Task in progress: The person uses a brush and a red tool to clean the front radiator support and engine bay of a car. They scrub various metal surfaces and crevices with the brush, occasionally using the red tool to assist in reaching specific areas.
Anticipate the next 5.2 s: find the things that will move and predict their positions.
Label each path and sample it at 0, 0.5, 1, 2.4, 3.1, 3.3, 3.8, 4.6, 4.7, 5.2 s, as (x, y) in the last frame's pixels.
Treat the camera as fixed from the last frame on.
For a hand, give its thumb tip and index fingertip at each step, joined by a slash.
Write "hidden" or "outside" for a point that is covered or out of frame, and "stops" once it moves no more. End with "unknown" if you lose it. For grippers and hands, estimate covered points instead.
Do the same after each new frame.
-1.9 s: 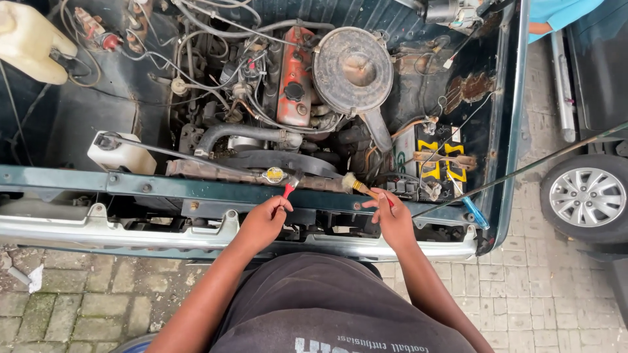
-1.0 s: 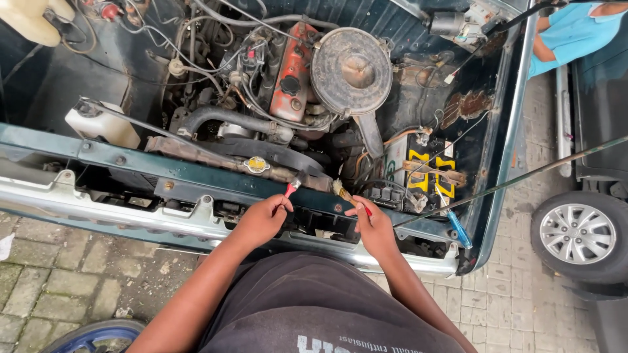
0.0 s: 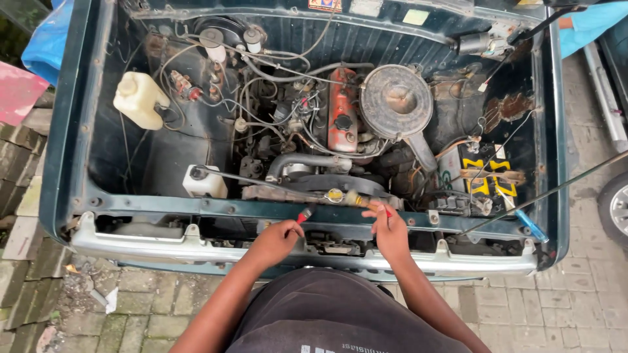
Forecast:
small red-handled flat brush: (300, 220) (265, 218) (230, 206) (229, 210) (292, 216) (284, 213) (251, 206) (228, 206) stops
round wooden brush with red tip and pale bristles: (367, 204) (318, 203) (304, 204) (336, 201) (371, 229) (371, 217) (342, 207) (300, 195) (291, 197) (279, 196)
left hand: (291, 233)/(302, 236) (258, 233)/(268, 233) (228, 226)/(237, 225) (222, 233)/(234, 231) (275, 231)/(287, 236) (268, 229)/(280, 233) (239, 226)/(251, 226) (227, 225)/(237, 222) stops
right hand: (383, 210)/(369, 205) (329, 207)/(319, 202) (311, 214)/(306, 206) (348, 210)/(338, 201) (385, 239)/(376, 229) (382, 223)/(374, 215) (355, 209)/(344, 205) (311, 200)/(302, 194) (304, 198)/(293, 194) (293, 197)/(284, 193)

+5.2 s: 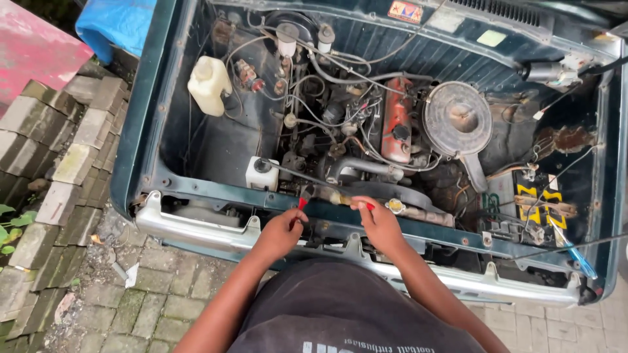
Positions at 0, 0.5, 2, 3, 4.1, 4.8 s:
small red-handled flat brush: (301, 204) (310, 208) (327, 213) (356, 214) (435, 238) (394, 272)
round wooden brush with red tip and pale bristles: (348, 201) (398, 249) (371, 239) (476, 246) (482, 235) (484, 250)
left hand: (297, 224)/(305, 222) (303, 222)/(314, 224) (316, 231)/(326, 234) (349, 228)/(356, 233) (443, 241)/(443, 243) (402, 259)/(407, 268)
right hand: (364, 204)/(353, 199) (407, 229)/(396, 243) (373, 247)/(363, 253) (475, 247)/(461, 246) (490, 238)/(476, 231) (496, 256)/(468, 251)

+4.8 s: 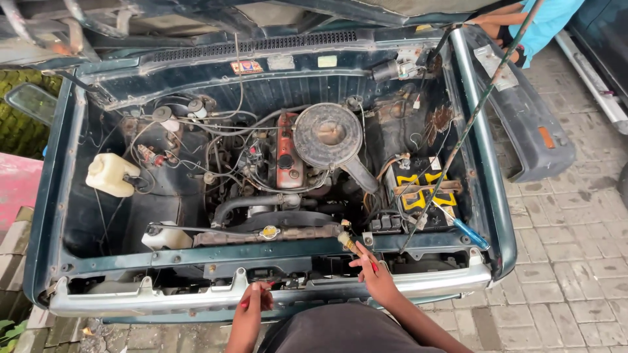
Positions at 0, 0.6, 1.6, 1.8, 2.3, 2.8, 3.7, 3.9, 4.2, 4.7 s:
small red-handled flat brush: (251, 297) (296, 255) (297, 260) (285, 257) (223, 251) (194, 252) (163, 259) (158, 263) (148, 272) (136, 274)
round wooden brush with red tip and pale bristles: (358, 252) (366, 260) (355, 259) (349, 248) (317, 240) (285, 239) (264, 238) (253, 238) (220, 247) (197, 235)
left hand: (255, 283)/(272, 290) (298, 254)/(307, 249) (300, 260)/(308, 262) (291, 259)/(298, 264) (230, 247)/(240, 254) (196, 245)/(210, 252) (163, 255)/(178, 258) (158, 260)/(175, 262) (147, 268)/(164, 268) (133, 274)/(151, 272)
right hand: (363, 255)/(349, 257) (368, 264)/(360, 254) (358, 260)/(349, 255) (351, 250)/(344, 243) (317, 240)/(314, 236) (296, 234)/(290, 235) (259, 240)/(267, 233) (249, 240)/(256, 234) (218, 246)/(223, 241) (199, 238)/(198, 232)

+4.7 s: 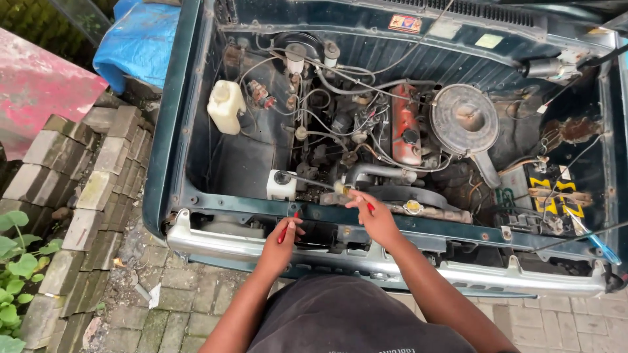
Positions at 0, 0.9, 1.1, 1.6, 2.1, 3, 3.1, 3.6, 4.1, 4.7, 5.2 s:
small red-handled flat brush: (289, 225) (301, 220) (301, 220) (303, 214) (303, 218) (307, 212) (308, 213) (308, 218) (318, 221) (376, 227) (410, 228)
round wooden brush with red tip and pale bristles: (354, 196) (365, 177) (383, 172) (380, 170) (382, 173) (417, 177) (411, 178) (418, 179) (440, 211) (459, 237) (475, 247)
left hand: (289, 224)/(302, 225) (302, 220)/(314, 221) (303, 219)/(314, 220) (305, 215)/(315, 216) (304, 218)/(315, 220) (308, 212)/(319, 215) (308, 212)/(319, 215) (308, 216)/(320, 219) (322, 222)/(329, 226) (382, 222)/(388, 228) (415, 225)/(419, 230)
right hand: (361, 200)/(351, 193) (373, 178)/(365, 174) (381, 177)/(378, 170) (376, 175)/(369, 170) (387, 180)/(382, 173) (413, 173)/(411, 175) (412, 177)/(408, 178) (421, 174)/(413, 175) (451, 211)/(438, 209) (470, 239)/(456, 233) (487, 252)/(471, 244)

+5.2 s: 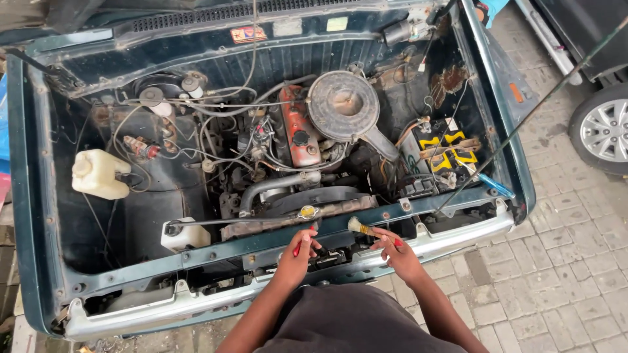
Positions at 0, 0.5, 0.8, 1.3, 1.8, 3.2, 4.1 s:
small red-handled flat brush: (304, 238) (344, 226) (359, 223) (366, 229) (366, 235) (270, 220) (276, 201)
round wooden brush with red tip and pale bristles: (375, 233) (403, 228) (412, 226) (407, 220) (392, 223) (319, 196) (317, 186)
left hand: (305, 235)/(317, 236) (349, 221)/(355, 223) (367, 217)/(368, 227) (375, 225)/(375, 222) (365, 227)/(376, 235) (276, 211)/(283, 219) (281, 197)/(284, 204)
right hand: (384, 236)/(373, 230) (413, 230)/(402, 225) (422, 223)/(412, 223) (411, 218)/(400, 220) (392, 217)/(385, 227) (323, 189)/(320, 197) (322, 190)/(319, 188)

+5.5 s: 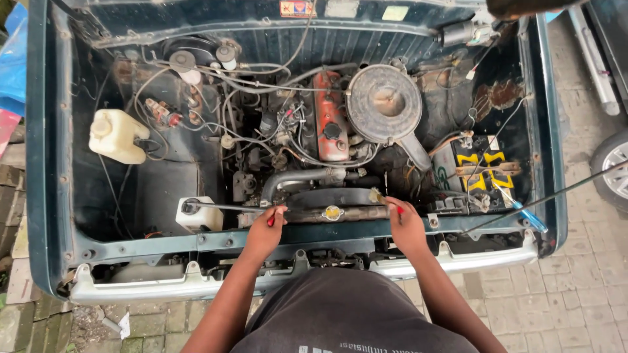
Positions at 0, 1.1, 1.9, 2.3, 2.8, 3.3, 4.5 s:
small red-handled flat brush: (276, 214) (294, 218) (301, 214) (302, 217) (271, 228) (267, 251) (212, 266)
round wooden brush with red tip and pale bristles: (387, 203) (337, 188) (376, 195) (361, 191) (364, 200) (390, 220) (304, 248)
left hand: (277, 209)/(286, 209) (293, 214)/(305, 212) (300, 210)/(312, 207) (301, 213)/(311, 210) (269, 224)/(281, 218) (267, 246)/(277, 238) (213, 262)/(226, 257)
right hand: (393, 208)/(385, 200) (347, 194)/(338, 188) (382, 198)/(377, 195) (371, 192)/(363, 188) (372, 202)/(366, 202) (403, 223)/(394, 219) (311, 253)/(305, 244)

